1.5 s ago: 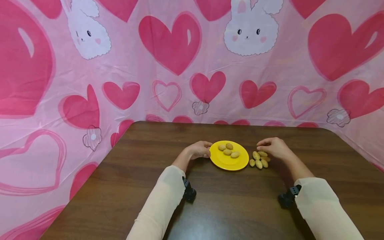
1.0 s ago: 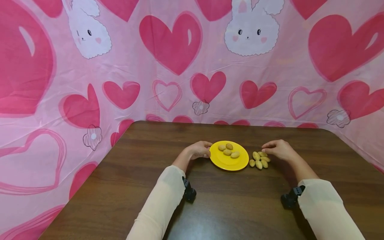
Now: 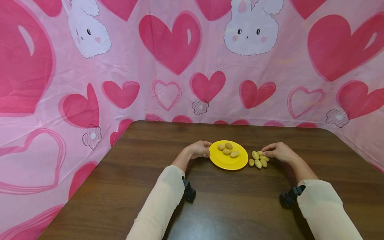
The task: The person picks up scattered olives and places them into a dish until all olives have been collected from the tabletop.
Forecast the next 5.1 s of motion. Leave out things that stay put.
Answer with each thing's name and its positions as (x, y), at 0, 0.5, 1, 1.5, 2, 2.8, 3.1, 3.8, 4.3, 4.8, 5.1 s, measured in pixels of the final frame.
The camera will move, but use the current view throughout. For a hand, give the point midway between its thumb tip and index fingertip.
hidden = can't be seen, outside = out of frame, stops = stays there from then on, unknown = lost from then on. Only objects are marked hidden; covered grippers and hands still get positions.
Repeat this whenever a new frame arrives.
yellow-green olive: (261, 153) (261, 153) (261, 152) (262, 152) (261, 150) (257, 148) (253, 147) (245, 147) (239, 148) (235, 148) (235, 148)
right hand: (263, 154) (264, 154) (265, 153) (265, 152) (265, 150) (261, 148) (257, 147) (248, 147) (242, 147) (238, 147) (237, 148)

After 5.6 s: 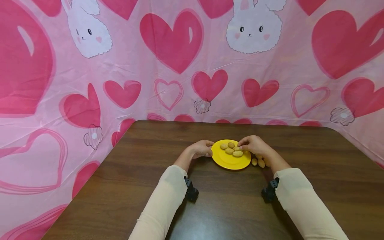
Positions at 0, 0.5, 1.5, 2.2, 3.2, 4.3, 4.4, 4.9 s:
yellow-green olive: (259, 155) (259, 155) (259, 155) (258, 154) (258, 154) (256, 150) (255, 149) (249, 146)
right hand: (240, 149) (241, 147) (253, 147) (258, 152) (258, 154) (257, 149) (256, 148) (250, 145)

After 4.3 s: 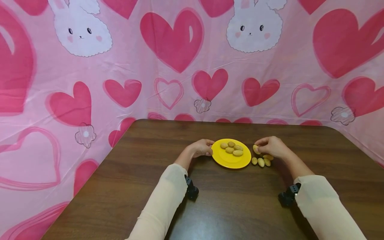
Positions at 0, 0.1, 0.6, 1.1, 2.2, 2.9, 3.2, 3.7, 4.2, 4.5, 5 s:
yellow-green olive: (256, 149) (255, 148) (249, 146) (240, 145) (222, 148) stops
right hand: (257, 149) (256, 147) (250, 144) (240, 144) (221, 146) (219, 149) (219, 149) (220, 150) (220, 150) (220, 150) (222, 147)

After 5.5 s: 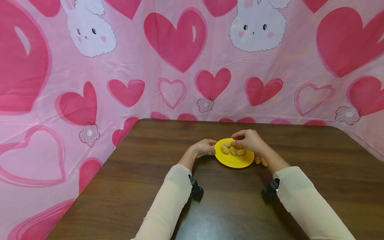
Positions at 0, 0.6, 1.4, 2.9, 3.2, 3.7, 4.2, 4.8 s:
yellow-green olive: (272, 157) (272, 157) (272, 157) (270, 153) (267, 151) (261, 149) (253, 151) (246, 154)
right hand: (234, 141) (253, 142) (271, 152) (271, 155) (267, 152) (261, 150) (253, 151) (246, 153)

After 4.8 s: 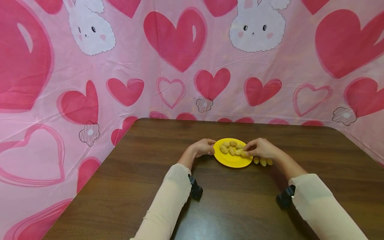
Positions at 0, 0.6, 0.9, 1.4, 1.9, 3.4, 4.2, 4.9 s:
right hand: (246, 153) (242, 154) (242, 155) (242, 156) (243, 155) (265, 157) (268, 161) (268, 161)

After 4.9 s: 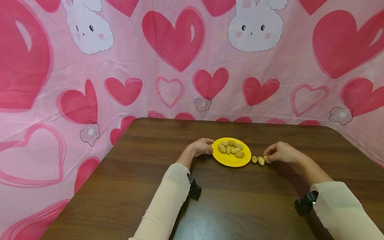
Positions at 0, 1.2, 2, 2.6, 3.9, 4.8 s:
yellow-green olive: (266, 159) (255, 153) (241, 153) (230, 152) (228, 157) (227, 157)
right hand: (266, 160) (256, 152) (241, 152) (232, 152) (227, 158) (230, 155)

